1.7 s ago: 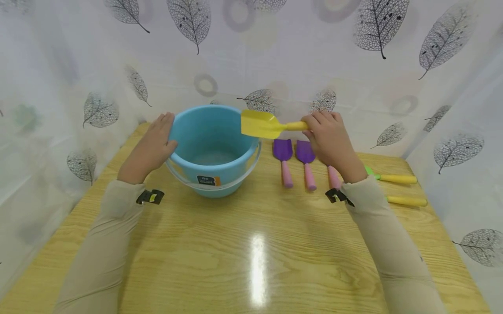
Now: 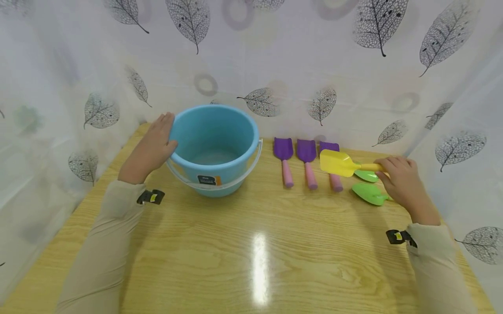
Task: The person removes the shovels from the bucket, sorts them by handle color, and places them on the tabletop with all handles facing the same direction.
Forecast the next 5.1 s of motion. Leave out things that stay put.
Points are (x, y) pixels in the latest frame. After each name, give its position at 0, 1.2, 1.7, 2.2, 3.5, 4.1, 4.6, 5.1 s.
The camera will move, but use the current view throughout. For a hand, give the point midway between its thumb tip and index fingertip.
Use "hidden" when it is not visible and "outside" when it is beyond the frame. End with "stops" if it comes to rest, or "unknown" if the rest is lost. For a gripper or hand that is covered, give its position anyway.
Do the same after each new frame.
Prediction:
yellow toy shovel: (350, 166) (379, 193) (384, 203) (385, 209) (392, 222) stops
right hand: (376, 169) (403, 195) (408, 206) (409, 210) (413, 223) (416, 226) (415, 225) (411, 227)

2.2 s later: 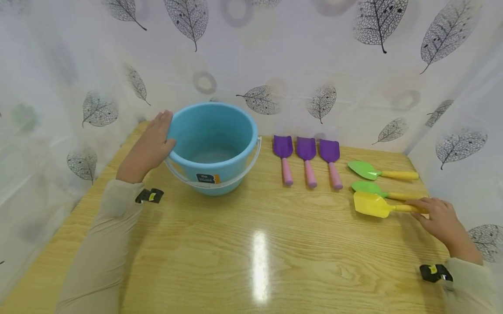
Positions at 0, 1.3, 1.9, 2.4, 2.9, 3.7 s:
yellow toy shovel: (385, 208) (392, 221) stops
right hand: (409, 209) (413, 221) (416, 224) (415, 224) (411, 225) (411, 221)

